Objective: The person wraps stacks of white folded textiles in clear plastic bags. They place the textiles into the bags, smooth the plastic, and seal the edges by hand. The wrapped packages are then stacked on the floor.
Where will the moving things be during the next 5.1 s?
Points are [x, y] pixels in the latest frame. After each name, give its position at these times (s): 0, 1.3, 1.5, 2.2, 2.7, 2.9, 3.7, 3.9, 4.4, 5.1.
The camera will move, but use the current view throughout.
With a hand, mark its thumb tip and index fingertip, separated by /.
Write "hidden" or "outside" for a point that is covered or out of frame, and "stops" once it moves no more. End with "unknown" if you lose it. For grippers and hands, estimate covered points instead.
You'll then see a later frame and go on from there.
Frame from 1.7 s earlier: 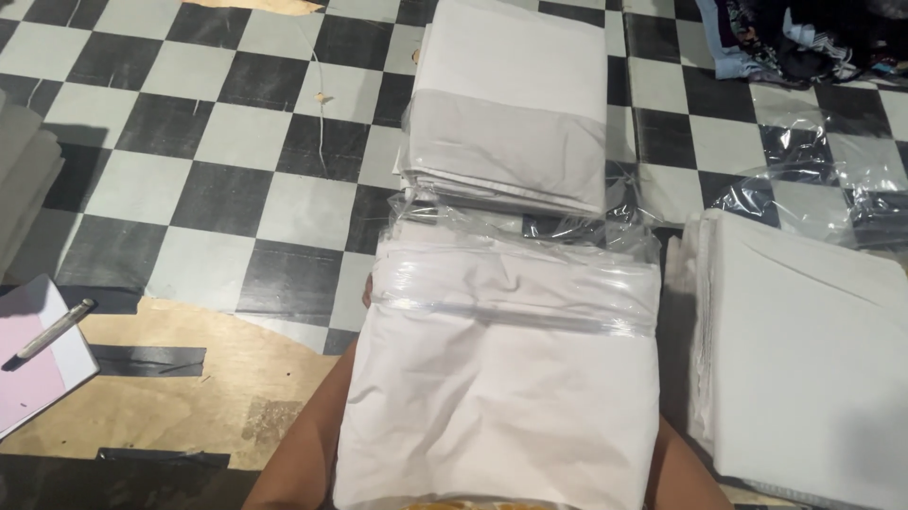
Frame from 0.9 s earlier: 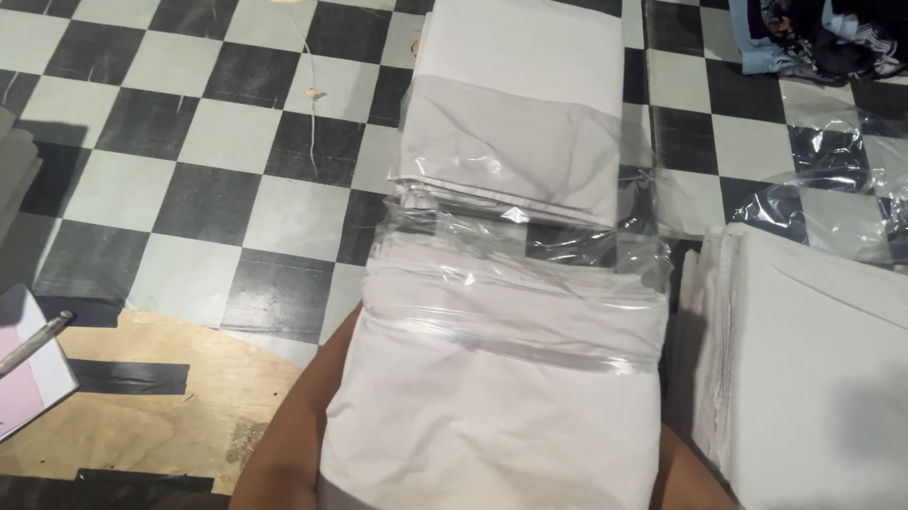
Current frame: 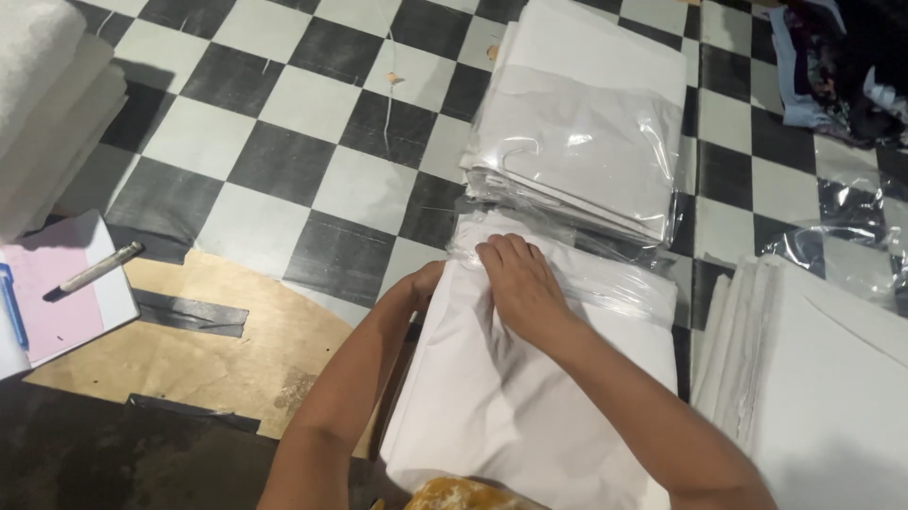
clear plastic bag: [570, 205] [572, 208] [576, 206] [571, 197] [569, 200] [560, 202] [555, 194] [557, 199] [557, 203] [564, 210]
left hand: [469, 264]/[482, 273] [473, 247]/[479, 239] [473, 245]/[480, 241] [470, 250]/[479, 251] [464, 241]/[461, 230] [452, 239]/[443, 226] [425, 229]/[425, 223] [354, 254]/[362, 249] [491, 250]/[492, 239] [434, 269]/[422, 227]
right hand: [497, 281]/[479, 248] [448, 245]/[449, 239] [451, 236]/[452, 231] [454, 212]/[453, 209] [442, 242]/[444, 243] [438, 252]/[436, 231] [432, 284]/[449, 239] [435, 282]/[455, 238] [473, 340]/[480, 307] [641, 332]/[659, 322]

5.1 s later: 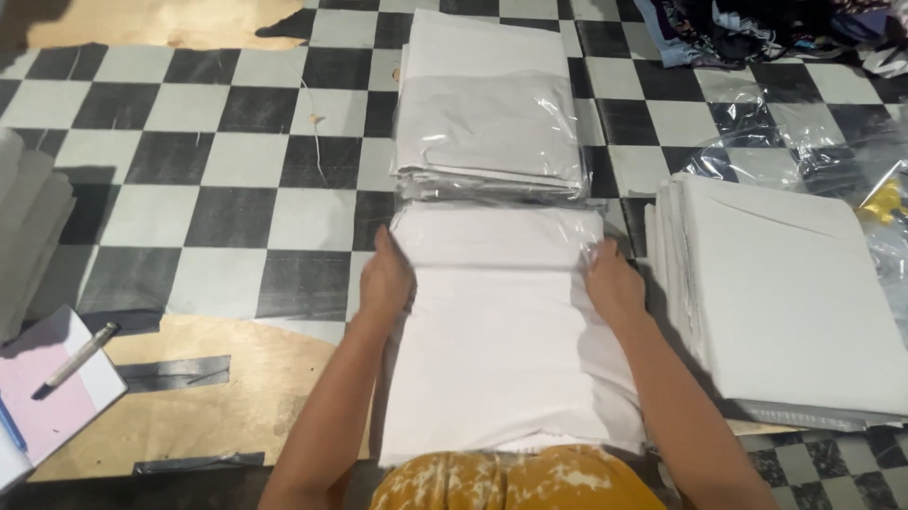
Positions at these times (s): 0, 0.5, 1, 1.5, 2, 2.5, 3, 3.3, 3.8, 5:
clear plastic bag: [494, 177] [490, 187] [489, 183] [488, 182] [489, 173] [483, 178] [492, 182] [493, 197] [499, 206] [485, 179]
left hand: [398, 261]/[378, 227] [378, 265]/[377, 236] [387, 261]/[403, 252] [383, 287]/[378, 274] [453, 322]/[444, 282] [386, 266]/[368, 236] [379, 272]/[375, 245] [406, 283]/[384, 257] [434, 302]/[448, 296] [393, 268]/[380, 238]
right hand: [594, 264]/[607, 251] [600, 259]/[605, 243] [565, 283]/[564, 278] [601, 279]/[604, 266] [524, 321]/[534, 283] [585, 235]/[589, 220] [590, 263]/[597, 245] [581, 288]/[578, 285] [586, 318]/[581, 313] [574, 235]/[577, 218]

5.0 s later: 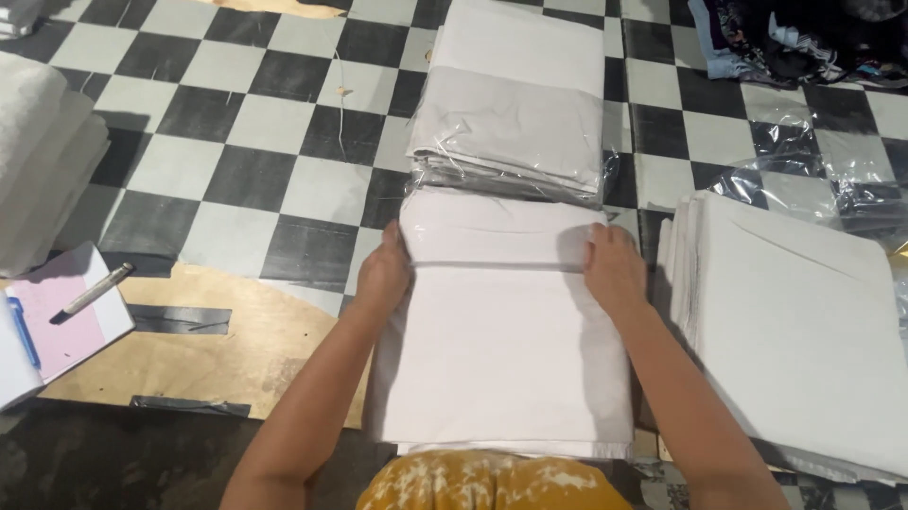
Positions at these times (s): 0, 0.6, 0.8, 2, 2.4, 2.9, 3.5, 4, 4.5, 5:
stack of folded white sheets: [501, 319] [506, 328] [502, 337] [511, 321] [508, 319] [503, 335] [507, 332] stops
clear plastic bag: [505, 177] [515, 204] [512, 208] [520, 198] [516, 201] [511, 236] [518, 247] [520, 251] [518, 244] [508, 241]
left hand: [401, 253]/[393, 221] [383, 289]/[394, 265] [388, 285]/[397, 261] [417, 232]/[390, 210] [421, 249]/[410, 250] [413, 268]/[429, 278] [421, 253]/[429, 266] [444, 250]/[425, 247] [408, 355]/[397, 335] [436, 320]/[415, 273]
right hand: [589, 246]/[595, 229] [613, 297]/[623, 279] [596, 308]/[606, 298] [619, 240]/[645, 227] [611, 263]/[624, 259] [612, 297]/[600, 303] [615, 283]/[608, 290] [628, 275]/[603, 287] [620, 331]/[592, 348] [590, 296]/[557, 298]

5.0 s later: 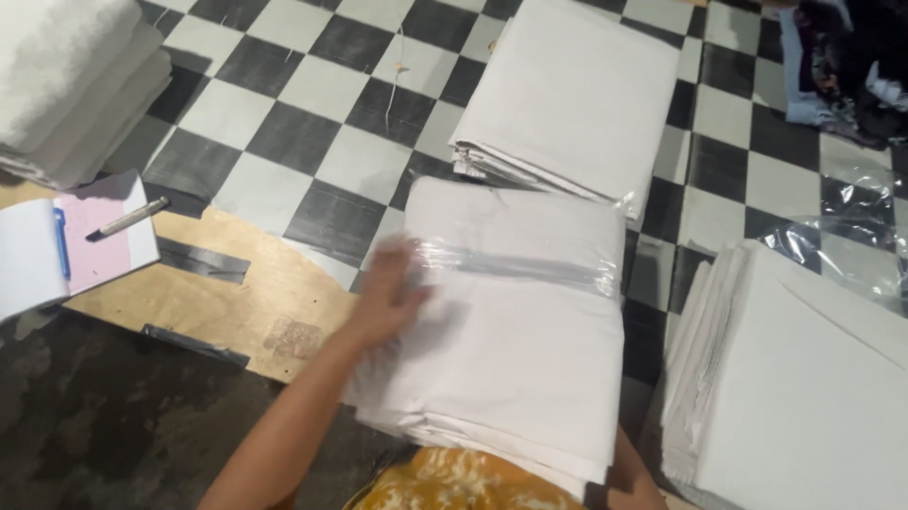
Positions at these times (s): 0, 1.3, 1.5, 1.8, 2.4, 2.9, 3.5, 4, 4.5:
stack of folded white sheets: [504, 323] [441, 296] [436, 302] [441, 301] [452, 281] [449, 279] [447, 272] [432, 272] [456, 267]
clear plastic bag: [518, 238] [448, 204] [449, 209] [447, 204] [449, 189] [443, 188] [452, 186] [445, 196] [465, 178]
left hand: [432, 302]/[421, 251] [398, 254]/[403, 221] [425, 212]/[441, 194] [443, 204]/[451, 201] [460, 210]/[463, 211] [456, 211]/[460, 213] [457, 215]/[460, 219] [550, 272]/[558, 266] [431, 190]/[434, 155]
right hand: [592, 311]/[559, 306] [460, 305]/[476, 265] [463, 278]/[476, 251] [447, 272]/[472, 244] [454, 231]/[478, 201] [439, 207]/[462, 168] [401, 203]/[406, 170] [377, 218]/[369, 177] [464, 211]/[485, 178]

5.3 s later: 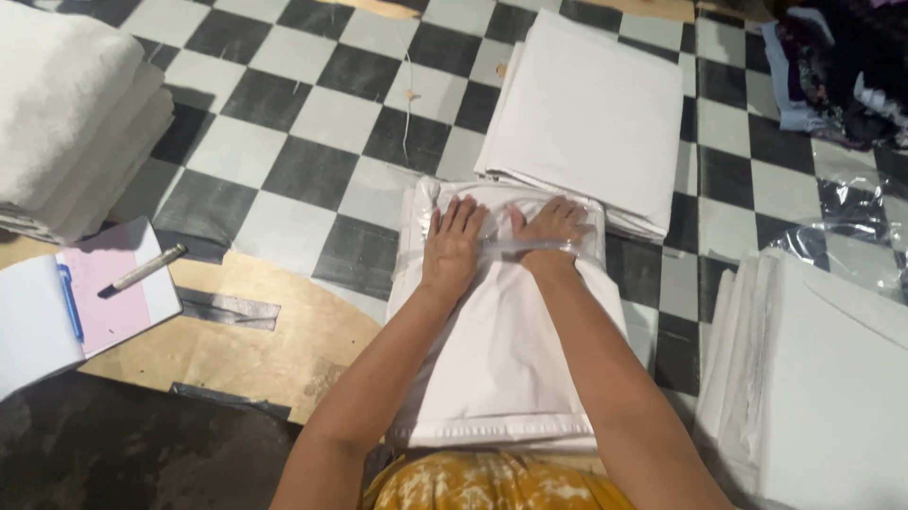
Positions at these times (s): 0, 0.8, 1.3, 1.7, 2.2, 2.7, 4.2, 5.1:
stack of folded white sheets: [504, 312] [513, 311] [509, 319] [508, 317] [506, 316] [498, 302] [510, 315] [496, 337]
clear plastic bag: [504, 222] [514, 223] [500, 230] [504, 230] [502, 228] [502, 218] [506, 233] [490, 265]
left hand: [468, 239]/[479, 206] [581, 264]/[588, 262] [580, 265]/[587, 260] [582, 265]/[588, 264] [578, 265]/[589, 257] [428, 241]/[428, 237] [414, 265]/[395, 236] [369, 304]/[372, 278]
right hand: [509, 212]/[559, 195] [557, 317]/[582, 284] [600, 282]/[598, 283] [593, 273]/[598, 276] [600, 253]/[610, 253] [439, 280]/[439, 249] [599, 273]/[605, 259] [605, 313]/[608, 297]

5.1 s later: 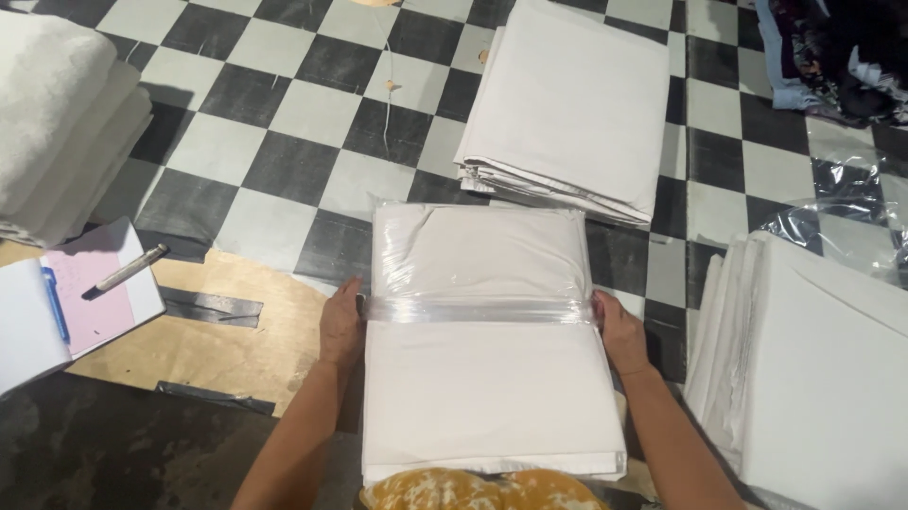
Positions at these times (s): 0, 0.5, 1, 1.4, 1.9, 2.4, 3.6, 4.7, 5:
stack of folded white sheets: [487, 336] [494, 332] [489, 344] [496, 343] [483, 343] [477, 358] [488, 340] [486, 320] [486, 323]
clear plastic bag: [480, 262] [485, 252] [483, 266] [495, 270] [483, 272] [481, 298] [482, 278] [487, 301] [488, 306]
left hand: [357, 303]/[360, 277] [377, 297]/[369, 284] [376, 364]/[378, 345] [457, 333]/[466, 305] [388, 323]/[361, 306] [362, 375]/[361, 340] [365, 381]/[351, 377] [364, 391]/[354, 378] [376, 405]/[389, 396]
right hand: [599, 310]/[602, 295] [582, 337]/[577, 331] [609, 368]/[607, 377] [500, 330]/[499, 323] [531, 348]/[541, 346] [585, 362]/[591, 358] [613, 366]/[625, 354] [615, 377]/[609, 369] [610, 413]/[596, 413]

